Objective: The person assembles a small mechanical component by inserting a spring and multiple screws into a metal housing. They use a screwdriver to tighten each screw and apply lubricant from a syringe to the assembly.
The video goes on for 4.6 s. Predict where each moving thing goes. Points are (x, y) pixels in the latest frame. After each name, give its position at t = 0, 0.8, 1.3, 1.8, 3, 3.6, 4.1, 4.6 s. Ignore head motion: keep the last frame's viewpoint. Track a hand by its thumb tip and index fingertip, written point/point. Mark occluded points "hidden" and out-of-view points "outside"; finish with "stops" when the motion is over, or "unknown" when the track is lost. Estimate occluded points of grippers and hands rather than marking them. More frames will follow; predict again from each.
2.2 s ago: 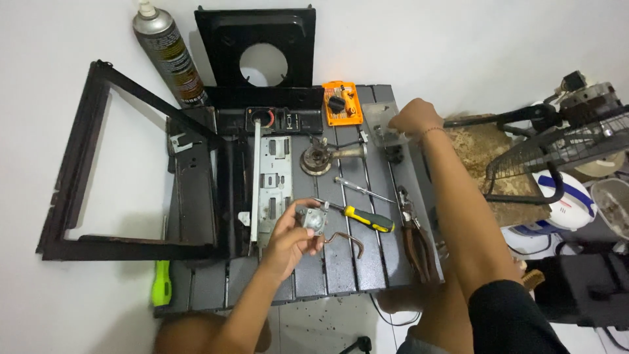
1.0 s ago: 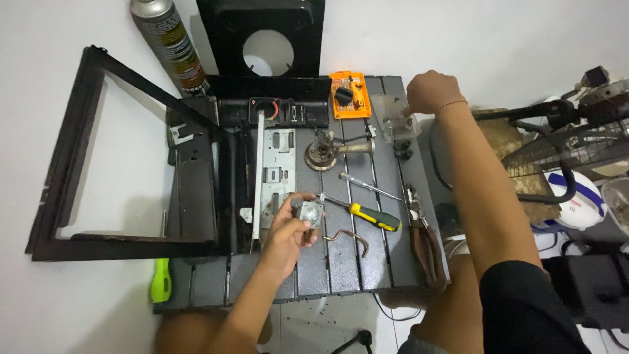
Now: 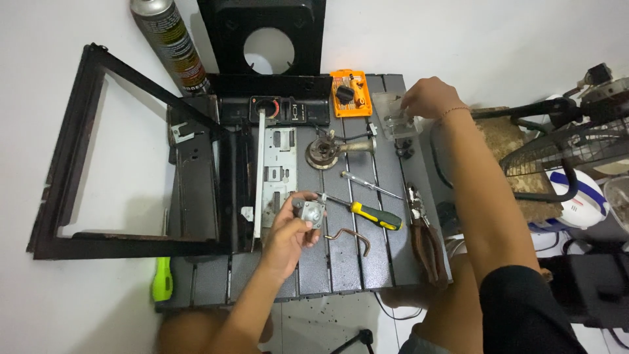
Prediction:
left hand: (311, 225)/(314, 198) (312, 226)/(314, 199) (300, 211)/(312, 194) (313, 221)/(311, 193) (324, 225)/(318, 193) stops
right hand: (409, 110)/(400, 105) (409, 111)/(403, 106) (401, 103)/(401, 96) (329, 202)/(329, 198) (331, 200)/(330, 198) (334, 196)/(331, 197) stops

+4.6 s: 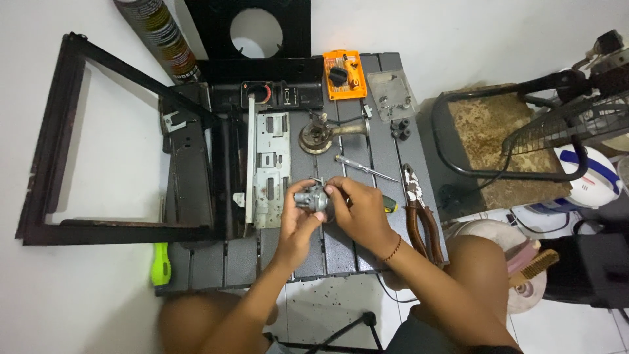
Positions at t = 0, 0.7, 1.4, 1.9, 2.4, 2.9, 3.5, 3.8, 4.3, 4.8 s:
silver metal valve housing: (313, 200) (316, 203) (311, 198) (316, 202) (303, 196) (287, 195) stops
yellow and dark green screwdriver: (386, 203) hidden hidden hidden (359, 195) (369, 189) (364, 196) stops
left hand: (321, 216)/(313, 185) (324, 223)/(317, 192) (317, 217)/(311, 187) (325, 221)/(318, 190) (302, 210)/(300, 184) (306, 202)/(290, 184) (310, 204)/(292, 188) (311, 203)/(292, 186) (316, 208)/(298, 188) (314, 207)/(296, 186)
right hand: (330, 187)/(328, 187) (334, 192)/(328, 194) (330, 188)/(326, 188) (334, 190)/(330, 194) (361, 194)/(362, 186) (368, 194)/(364, 181) (363, 201)/(352, 187) (363, 201)/(353, 188) (369, 212)/(368, 188) (367, 197)/(363, 190)

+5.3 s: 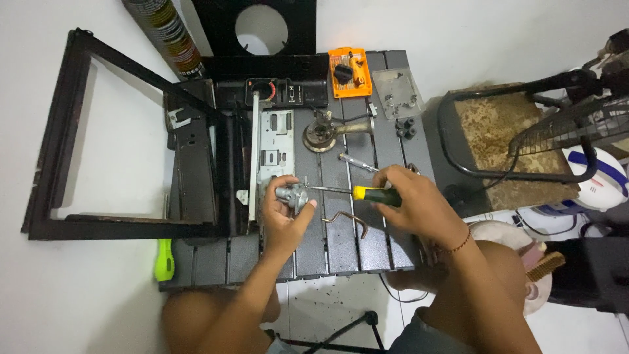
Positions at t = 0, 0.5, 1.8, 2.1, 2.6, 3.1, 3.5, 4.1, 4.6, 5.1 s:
silver metal valve housing: (293, 196) (293, 194) (298, 191) (295, 193) (296, 191) (305, 191) (317, 195) (315, 193) (320, 196) (334, 196)
yellow and dark green screwdriver: (369, 194) (369, 192) (374, 194) (374, 196) (374, 197) (372, 191) (367, 197) (385, 205) stops
left hand: (316, 205)/(297, 185) (317, 205)/(299, 185) (321, 201)/(305, 180) (318, 205)/(303, 182) (318, 202)/(302, 180) (287, 190)/(307, 172) (303, 198)/(321, 181) (324, 205)/(290, 162) (335, 214)/(317, 179) (326, 215)/(321, 181)
right hand: (377, 208)/(376, 187) (373, 196)/(370, 190) (371, 200)/(367, 190) (368, 203)/(363, 192) (365, 202)/(362, 189) (366, 195)/(367, 187) (356, 199)/(352, 185) (328, 215)/(326, 186) (331, 203)/(329, 186) (348, 190)/(330, 188)

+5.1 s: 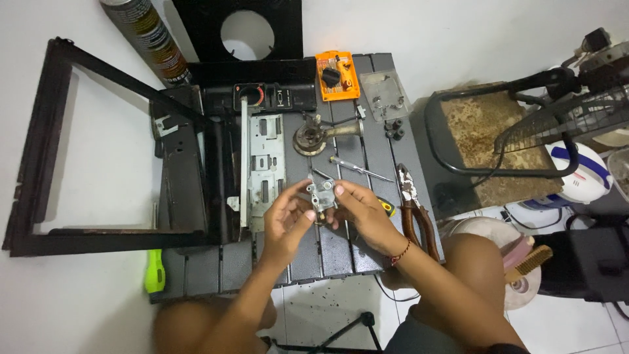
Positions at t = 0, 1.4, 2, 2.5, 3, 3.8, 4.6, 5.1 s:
silver metal valve housing: (322, 196) (312, 202) (311, 200) (312, 198) (308, 190) (311, 192) (305, 190) (306, 200)
left hand: (315, 214)/(309, 182) (309, 204)/(312, 200) (307, 210)/(313, 197) (308, 204)/(310, 196) (310, 205)/(308, 186) (319, 209)/(304, 180) (296, 195)/(310, 184) (295, 194)/(314, 187)
right hand: (337, 189)/(319, 188) (418, 96)/(413, 90) (405, 99)/(398, 101) (408, 92)/(401, 89) (325, 195)/(321, 186) (326, 185)/(328, 178) (326, 186)/(326, 180) (314, 194)/(315, 192)

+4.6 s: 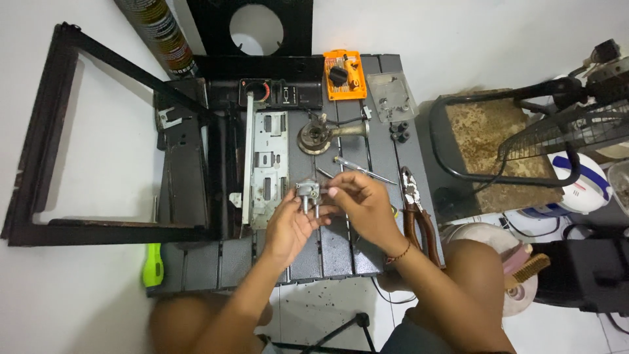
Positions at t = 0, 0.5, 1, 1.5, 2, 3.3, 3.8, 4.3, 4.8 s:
clear tester screwdriver: (359, 168) (359, 168) (359, 168) (359, 168) (359, 168) (359, 168) (350, 168) (365, 196) (358, 196)
right hand: (331, 189)/(330, 183) (318, 197)/(320, 195) (327, 191)/(326, 190) (331, 199)/(332, 196) (320, 205)/(318, 200) (377, 174)/(375, 160) (362, 176)/(358, 168) (351, 202)/(360, 187) (346, 202)/(356, 193)

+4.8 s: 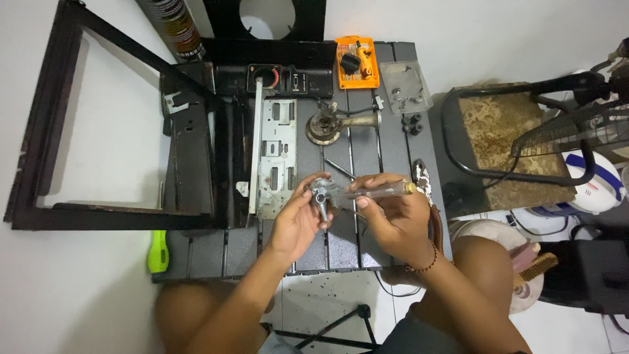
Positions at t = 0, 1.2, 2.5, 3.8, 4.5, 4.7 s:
clear tester screwdriver: (378, 192) (375, 194) (379, 200) (380, 205) (380, 206) (374, 205)
right hand: (357, 195)/(367, 186) (353, 198)/(363, 188) (351, 203)/(362, 193) (350, 204)/(361, 197) stops

